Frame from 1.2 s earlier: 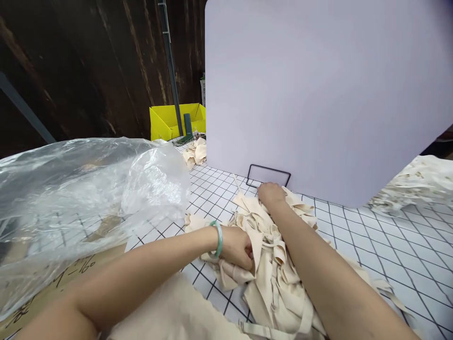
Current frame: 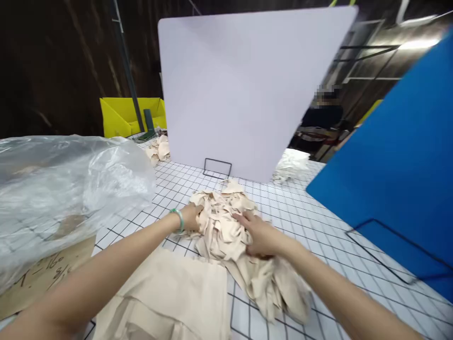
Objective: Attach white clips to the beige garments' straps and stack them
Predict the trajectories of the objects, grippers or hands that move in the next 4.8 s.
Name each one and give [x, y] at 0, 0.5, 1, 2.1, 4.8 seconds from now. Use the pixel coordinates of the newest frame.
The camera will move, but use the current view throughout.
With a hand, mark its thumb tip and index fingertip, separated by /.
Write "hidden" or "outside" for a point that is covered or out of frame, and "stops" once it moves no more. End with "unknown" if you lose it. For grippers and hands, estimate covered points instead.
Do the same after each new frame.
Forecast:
pile of crumpled beige garments: [230, 231] [263, 249] [270, 249] [352, 327] [352, 327]
beige strapped garment: hidden hidden hidden [444, 263] outside
left hand: [202, 231]/[206, 209] [244, 201]/[235, 194] [282, 209]/[276, 210] outside unknown
right hand: [248, 248]/[233, 215] [299, 280]/[292, 234] [305, 273]/[301, 235] unknown

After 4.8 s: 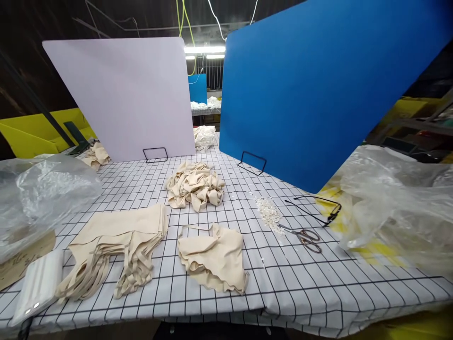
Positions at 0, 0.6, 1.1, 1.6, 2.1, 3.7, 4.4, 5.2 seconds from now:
beige strapped garment: [214, 256] [214, 256] [220, 250] [227, 240] [215, 254] [224, 250] [210, 236] [215, 232]

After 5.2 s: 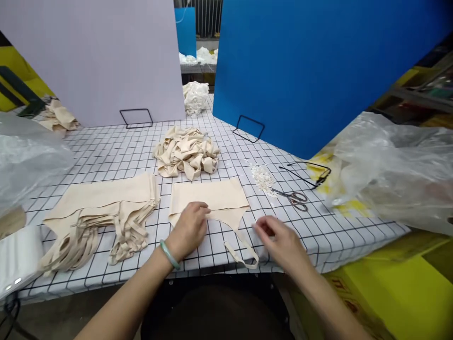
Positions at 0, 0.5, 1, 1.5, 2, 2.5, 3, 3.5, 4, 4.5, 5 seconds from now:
left hand: [202, 218]/[213, 211] [231, 231]/[240, 230] [232, 231]/[241, 228] [237, 236]/[244, 233] [238, 235]/[244, 235] [235, 208]/[234, 210] [223, 210]/[226, 210] [222, 202]/[225, 205] [221, 201]/[226, 205] [222, 201]/[226, 205] [236, 199]/[239, 192]
right hand: [252, 226]/[256, 231] [274, 231]/[266, 216] [264, 260]/[250, 256] [274, 270]/[273, 268] [259, 176]/[255, 181] [235, 204]/[236, 219] [238, 213]/[236, 222] [229, 209]/[228, 214] [227, 205]/[227, 210] [227, 202]/[228, 207] [241, 229]/[240, 223]

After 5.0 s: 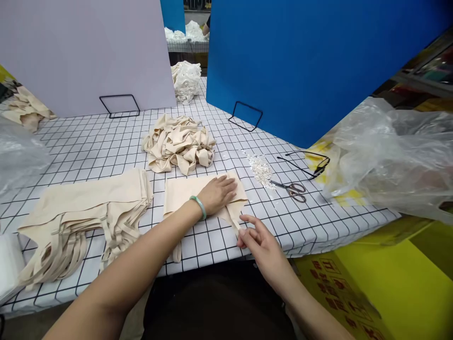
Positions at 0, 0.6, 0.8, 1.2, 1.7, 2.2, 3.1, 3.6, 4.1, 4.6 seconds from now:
beige strapped garment: [202, 196] [200, 195] [207, 197] [207, 202] [203, 204] [199, 204] [195, 204] [199, 201] [203, 197] [203, 197]
left hand: [234, 193]/[236, 185] [233, 190]/[236, 182] [196, 181]/[199, 185] [178, 257]/[173, 267] [169, 288]/[186, 305] [179, 240]/[179, 251] [173, 222]/[177, 219] [185, 220]/[189, 221] [189, 206]/[193, 209] [189, 206]/[191, 207]
right hand: [240, 227]/[239, 219] [235, 208]/[235, 189] [227, 208]/[225, 186] [175, 222]/[169, 204] [180, 248]/[167, 240] [172, 238]/[168, 242] [172, 222]/[174, 236] [185, 222]/[189, 233] [198, 211]/[194, 218] [195, 208]/[194, 213]

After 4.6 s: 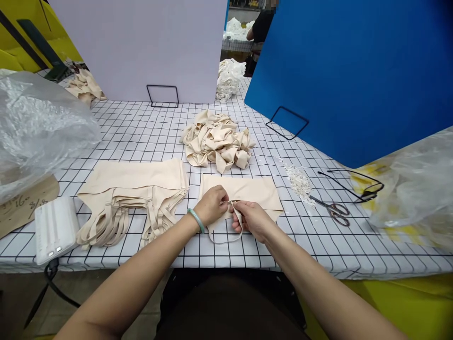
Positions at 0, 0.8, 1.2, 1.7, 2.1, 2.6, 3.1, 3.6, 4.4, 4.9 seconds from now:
beige strapped garment: [241, 196] [239, 196] [240, 198] [236, 198] [231, 196] [234, 196] [224, 196] [75, 233] [122, 196] [144, 187]
left hand: [223, 202]/[226, 204] [223, 202]/[226, 205] [220, 206]/[230, 207] [202, 186]/[201, 189] [190, 183]/[193, 186] [198, 182]/[200, 181] [66, 196]/[71, 168] [5, 207]/[27, 185] [39, 173]/[45, 161] [98, 175]/[93, 167]
right hand: [231, 205]/[230, 210] [227, 204]/[229, 210] [233, 227]/[226, 231] [285, 198]/[282, 195] [278, 186]/[275, 188] [263, 182]/[269, 186] [310, 170]/[321, 163] [92, 227]/[106, 182] [147, 178]/[164, 161] [169, 168]/[177, 155]

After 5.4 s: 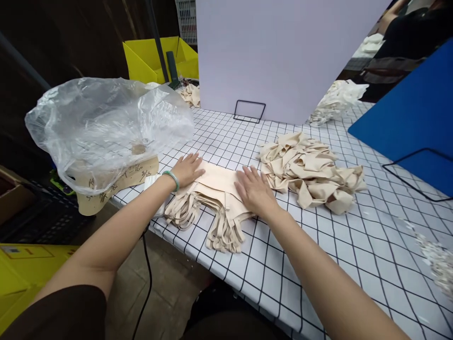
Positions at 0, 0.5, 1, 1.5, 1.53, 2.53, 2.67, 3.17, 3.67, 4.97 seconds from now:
beige strapped garment: [218, 183] [227, 183] [220, 183] [222, 178] stops
beige strapped garment: hidden hidden hidden [330, 208] [330, 217] [296, 301] [300, 301] [325, 309] hidden outside
left hand: [203, 169]/[203, 157] [231, 172]/[229, 156] [244, 190]/[240, 172] [298, 222]/[311, 208] [295, 225]/[309, 210] [264, 230]/[271, 227] [264, 232]/[274, 223] outside unknown
right hand: [237, 182]/[237, 170] [245, 204]/[244, 209] [248, 246]/[253, 235] [330, 239]/[325, 239] [334, 255]/[326, 254] outside outside outside unknown

